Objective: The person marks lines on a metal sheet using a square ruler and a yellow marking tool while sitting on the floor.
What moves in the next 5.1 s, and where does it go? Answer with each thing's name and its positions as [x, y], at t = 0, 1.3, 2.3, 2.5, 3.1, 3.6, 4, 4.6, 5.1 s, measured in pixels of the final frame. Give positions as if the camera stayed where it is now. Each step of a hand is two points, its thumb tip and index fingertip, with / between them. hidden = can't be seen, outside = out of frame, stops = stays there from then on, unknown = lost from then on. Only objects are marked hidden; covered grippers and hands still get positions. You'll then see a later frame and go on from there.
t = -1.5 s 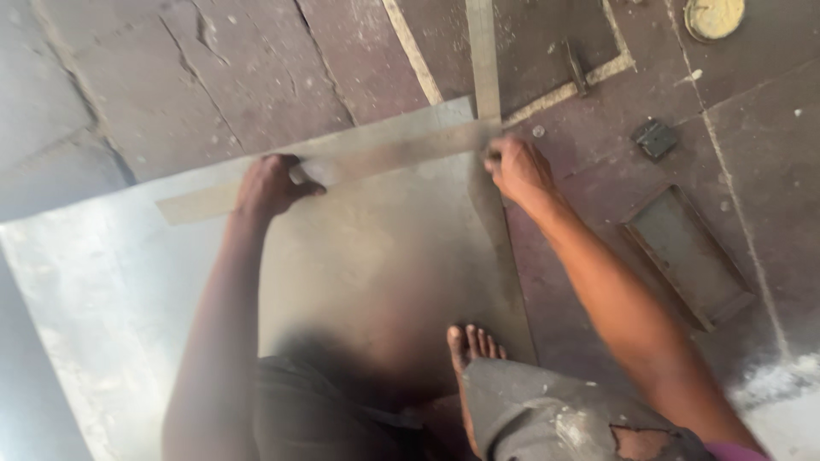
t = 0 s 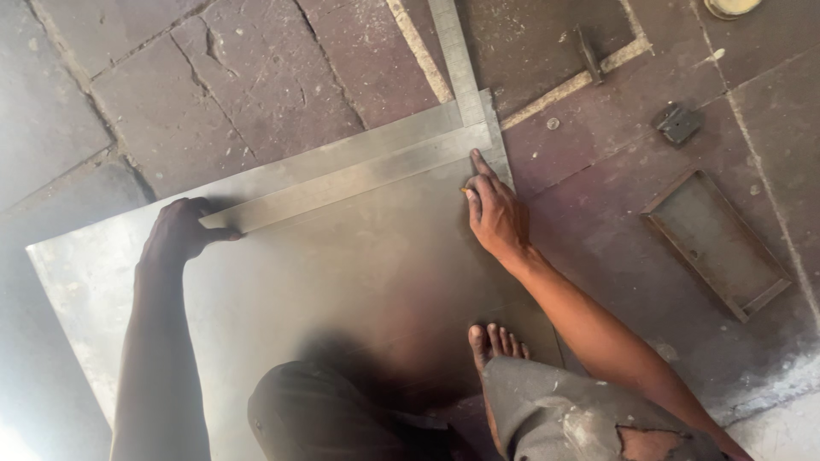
steel L-shaped square ruler: [365, 177] [398, 154] [396, 158] [393, 151] [395, 158] [398, 158] [402, 161] [405, 160] [414, 154]
yellow marking tool: [465, 191] [304, 222] [297, 211] [350, 282] [300, 220] [303, 216] [306, 209] [296, 227] [366, 296]
left hand: [236, 238]/[211, 208] [250, 222]/[227, 190] [254, 227]/[224, 194] [250, 222]/[218, 187] [255, 227]/[225, 194] [258, 227]/[228, 194] [260, 227]/[231, 194] [264, 229]/[231, 195] [271, 221]/[246, 188]
right hand: [472, 192]/[475, 193] [301, 232]/[297, 220] [298, 217]/[304, 213] [369, 299]/[363, 286] [295, 226]/[295, 216] [301, 219]/[305, 215] [317, 234]/[318, 227] [293, 234]/[292, 226] [379, 324]/[376, 310]

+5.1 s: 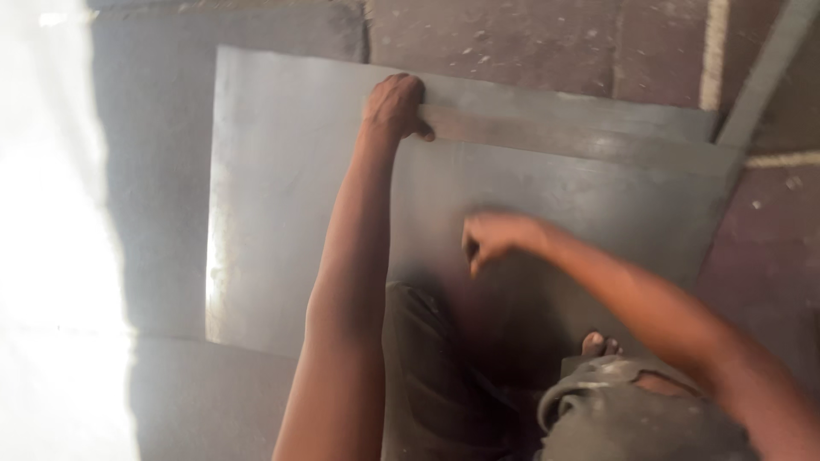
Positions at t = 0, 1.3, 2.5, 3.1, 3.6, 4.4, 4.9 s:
steel L-shaped square ruler: [577, 141] [545, 162] [531, 212] [534, 211] [536, 212] [543, 205] [546, 200]
yellow marking tool: [469, 243] [697, 291] [712, 207] [677, 206] [671, 205] [684, 203] [650, 265]
large grey metal sheet: [455, 230] [465, 162] [491, 160] stops
left hand: [424, 144]/[419, 109] [413, 234]/[391, 226] [438, 233]/[422, 214] [442, 231]/[426, 213] [444, 232]/[431, 214] [445, 227]/[435, 210] [445, 220]/[436, 199]
right hand: [471, 272]/[469, 260] [684, 299]/[700, 279] [707, 207]/[710, 195] [672, 211]/[673, 201] [686, 205]/[682, 207] [678, 208]/[680, 199] [657, 291]/[651, 288]

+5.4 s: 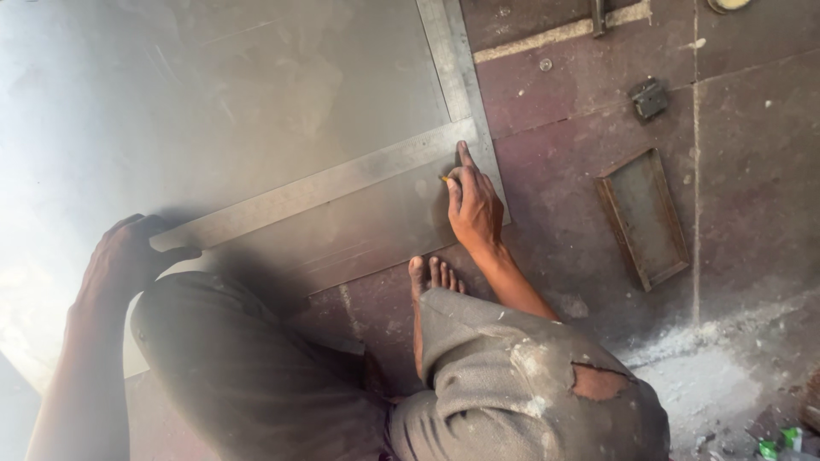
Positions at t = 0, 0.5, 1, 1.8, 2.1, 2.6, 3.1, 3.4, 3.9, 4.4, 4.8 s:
steel L-shaped square ruler: [331, 184] [326, 184] [365, 165] [364, 166] [367, 166] [366, 167] [366, 172] [365, 171] [361, 164] [239, 170] [332, 195]
yellow marking tool: [447, 178] [441, 176] [279, 232] [289, 221] [274, 225] [272, 225] [288, 241] [265, 231] [329, 281] [475, 179] [465, 193]
large grey metal sheet: [250, 115] [250, 115] [250, 115] [250, 115] [250, 115] [250, 115] [250, 115] [250, 115] [250, 115] [177, 137] [174, 144]
left hand: [194, 252]/[173, 234] [191, 254]/[171, 226] [216, 239]/[189, 207] [219, 236]/[189, 211] [221, 235]/[192, 211] [220, 234]/[190, 209] [220, 235]/[193, 211] [220, 237]/[190, 213] [208, 228]/[179, 206] [92, 261]/[43, 241] [289, 301]/[251, 261]
right hand: [449, 181]/[457, 162] [444, 178]/[451, 160] [283, 235]/[277, 226] [289, 225]/[284, 218] [274, 230]/[271, 222] [272, 225]/[273, 222] [296, 263]/[292, 250] [261, 236]/[258, 227] [324, 289]/[321, 278] [480, 182]/[493, 169] [466, 195]/[473, 192]

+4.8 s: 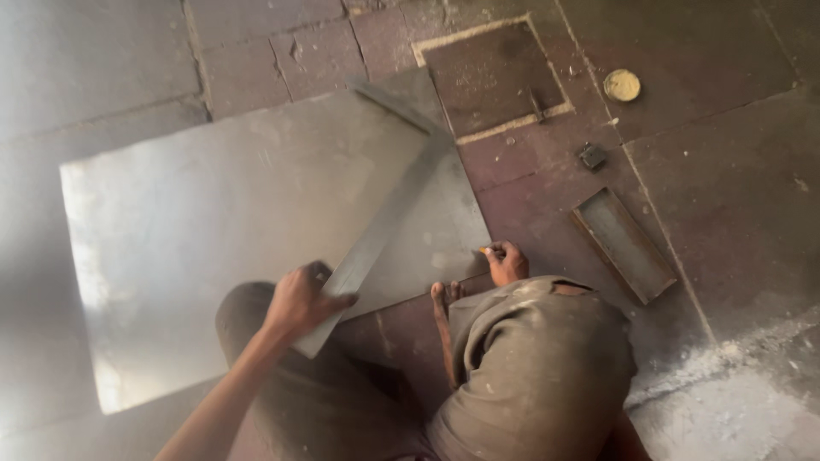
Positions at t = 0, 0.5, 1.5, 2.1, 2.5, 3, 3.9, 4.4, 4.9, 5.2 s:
steel L-shaped square ruler: [384, 224] [431, 169] [437, 184] [445, 192] [444, 192] [443, 192] [444, 194] [436, 187] [433, 197] [436, 191]
yellow marking tool: [491, 250] [502, 261] [492, 282] [486, 278] [486, 277] [486, 274] [489, 273] [496, 220] [425, 106] [423, 107]
large grey metal sheet: [275, 230] [286, 244] stops
left hand: [354, 299]/[328, 278] [479, 250]/[448, 253] [439, 167]/[418, 136] [444, 165]/[424, 134] [445, 165]/[425, 134] [443, 166]/[423, 135] [443, 168]/[422, 136] [435, 178]/[419, 133] [425, 174]/[412, 135] [428, 170]/[414, 133]
right hand: [491, 250]/[497, 249] [495, 257]/[497, 254] [473, 285]/[491, 285] [462, 289]/[484, 274] [463, 286]/[486, 272] [461, 284]/[485, 269] [466, 285]/[489, 267] [500, 223]/[493, 212] [431, 113]/[432, 104] [429, 115]/[421, 103]

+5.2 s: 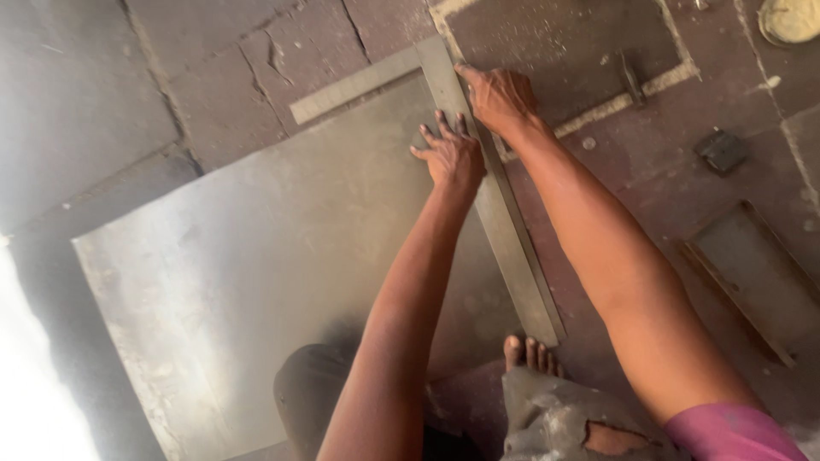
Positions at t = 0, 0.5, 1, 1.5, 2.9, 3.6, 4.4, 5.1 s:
steel L-shaped square ruler: [488, 192] [481, 179] [483, 187] [480, 189] [387, 217] [353, 208] [387, 186] [395, 210]
yellow marking tool: [464, 74] [479, 86] [496, 100] [451, 79] [579, 214] [674, 174] [531, 271] hidden
large grey metal sheet: [320, 269] [320, 269] [320, 269] [320, 269] [310, 253] [378, 212] [417, 236] [417, 236]
left hand: [477, 164]/[455, 112] [476, 163]/[448, 101] [480, 165]/[452, 104] [476, 170]/[445, 112] [469, 318]/[419, 310] [426, 292]/[383, 289] [460, 282]/[434, 289] [415, 203]/[371, 164]
right hand: [473, 87]/[462, 68] [566, 330]/[552, 301] [501, 111]/[496, 80] [464, 89]/[452, 73] [550, 230]/[572, 211] [645, 185]/[658, 165] [525, 289]/[524, 267] [470, 366]/[440, 349]

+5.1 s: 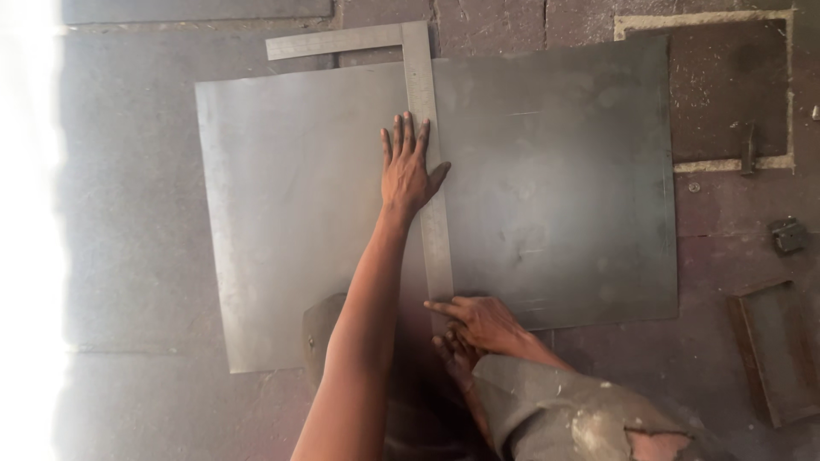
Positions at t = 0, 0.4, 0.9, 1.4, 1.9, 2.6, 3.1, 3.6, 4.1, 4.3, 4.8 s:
steel L-shaped square ruler: [429, 166] [438, 196] [439, 198] [439, 200] [439, 201] [434, 162] [434, 169] [435, 176] stops
yellow marking tool: hidden hidden hidden hidden hidden [465, 72] [450, 106] [471, 248] [470, 298] [453, 313] [448, 322]
left hand: [445, 169]/[420, 123] [450, 161]/[435, 119] [452, 158]/[437, 118] [449, 160]/[435, 120] [450, 160]/[436, 118] [446, 159]/[432, 115] [439, 152]/[430, 115] [441, 150]/[432, 116] [448, 158]/[432, 117] [444, 160]/[430, 116] [440, 160]/[421, 117]
right hand: [453, 325]/[430, 303] [450, 322]/[427, 302] [455, 316]/[433, 299] [456, 315]/[429, 301] [457, 309]/[438, 281] [465, 90]/[471, 71] [454, 117]/[450, 91] [481, 263]/[471, 238] [483, 313]/[464, 288] [459, 313]/[450, 290] [448, 317]/[426, 293]

